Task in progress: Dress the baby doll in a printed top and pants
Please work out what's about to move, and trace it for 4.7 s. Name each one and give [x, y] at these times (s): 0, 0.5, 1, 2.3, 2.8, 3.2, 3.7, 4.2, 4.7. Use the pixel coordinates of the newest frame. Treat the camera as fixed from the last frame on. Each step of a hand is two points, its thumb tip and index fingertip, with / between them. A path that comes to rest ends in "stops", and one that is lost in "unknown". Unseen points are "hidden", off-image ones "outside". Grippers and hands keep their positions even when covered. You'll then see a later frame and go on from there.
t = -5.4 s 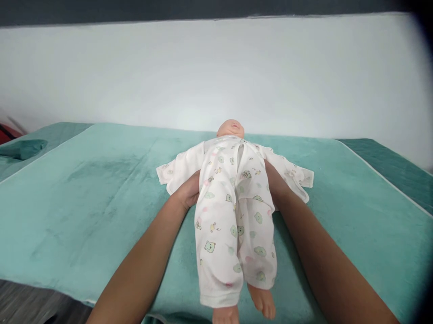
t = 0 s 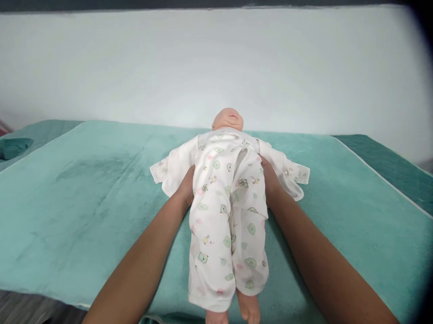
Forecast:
right hand: [245, 163]/[245, 161] [247, 159]/[244, 160] [249, 159]/[246, 158] [233, 137]/[236, 142] [235, 136]/[234, 137] [250, 155]/[243, 148] [267, 230]/[264, 210] [238, 296]/[222, 290] outside

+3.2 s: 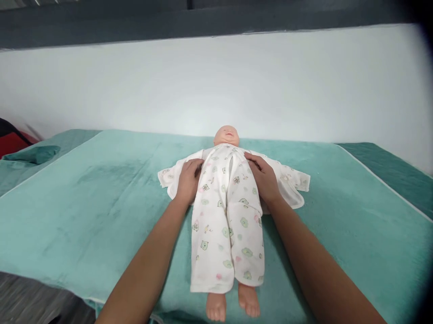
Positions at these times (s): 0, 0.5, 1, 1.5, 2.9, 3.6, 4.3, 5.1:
white printed baby pants: [227, 214] [228, 215] [227, 216] [229, 220] [231, 218] [233, 225] [233, 225] [231, 221]
left hand: [202, 170]/[207, 163] [195, 193]/[203, 190] [188, 226]/[195, 221] [185, 224]/[190, 222] [184, 223]/[187, 220] [189, 223]/[195, 220] [194, 216]/[203, 210] [215, 214]/[218, 202]
right hand: [250, 162]/[244, 156] [264, 233]/[262, 214] [235, 294]/[220, 285] outside [257, 323]/[252, 313] [270, 231]/[264, 230] [232, 155]/[227, 149] [252, 215]/[245, 212]

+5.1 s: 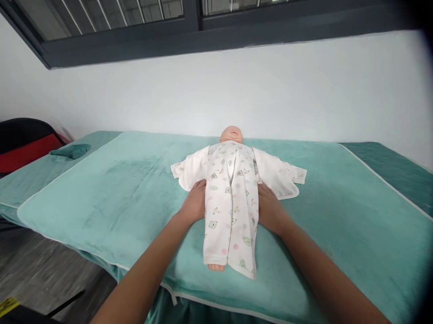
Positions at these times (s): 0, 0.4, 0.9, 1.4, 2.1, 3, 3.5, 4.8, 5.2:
white printed baby top: [233, 164] [233, 164] [233, 164] [233, 165] [234, 166] [233, 169] [233, 170] [227, 171] [229, 171]
left hand: [218, 200]/[221, 191] [216, 197]/[220, 188] [214, 195]/[209, 201] [214, 197]/[206, 205] [201, 195]/[200, 204] [185, 189]/[191, 189] [184, 186]/[185, 179] [190, 170]/[187, 165] [235, 188]/[250, 188]
right hand: [250, 202]/[244, 199] [248, 200]/[244, 202] [248, 204]/[240, 203] [251, 206]/[247, 214] [253, 210]/[256, 218] [287, 189]/[292, 188] [288, 188]/[294, 191] [231, 148]/[228, 150] [232, 152]/[219, 153]

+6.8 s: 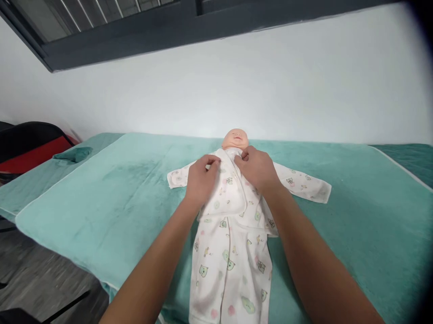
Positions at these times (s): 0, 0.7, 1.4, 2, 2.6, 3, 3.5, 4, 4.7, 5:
left hand: [219, 163]/[223, 163] [234, 148]/[234, 150] [236, 145]/[235, 148] [238, 146]/[234, 144] [234, 150]/[234, 145] [232, 151]/[236, 151] [231, 152]/[237, 151] [229, 152]/[235, 151] [235, 160]/[235, 164] [232, 157]/[234, 162]
right hand: [238, 158]/[243, 161] [250, 146]/[262, 155] [239, 146]/[239, 147] [233, 154]/[234, 151] [236, 150]/[236, 148] [240, 155]/[241, 154] [240, 155]/[234, 155] [232, 168]/[243, 169] [239, 159]/[242, 161] [233, 170]/[240, 167]

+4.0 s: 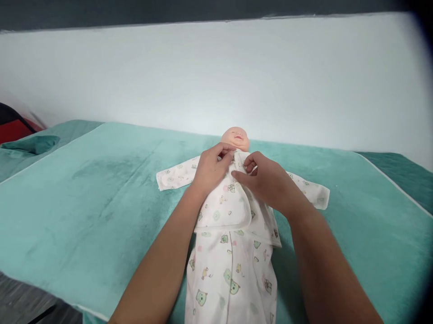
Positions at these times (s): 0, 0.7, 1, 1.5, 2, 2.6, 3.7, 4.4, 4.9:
left hand: [232, 154]/[238, 152] [239, 163]/[238, 168] [237, 160]/[237, 165] [238, 159]/[238, 163] [238, 160]/[237, 159] [238, 163]/[238, 159] [242, 184]/[240, 184] [242, 188]/[238, 186] [241, 190]/[238, 186]
right hand: [235, 172]/[247, 173] [244, 162]/[246, 165] [236, 175]/[244, 171] [249, 160]/[250, 163] [240, 167]/[240, 163] [242, 187]/[237, 167] [254, 191]/[248, 193] [241, 195]/[248, 202] [241, 192]/[242, 193]

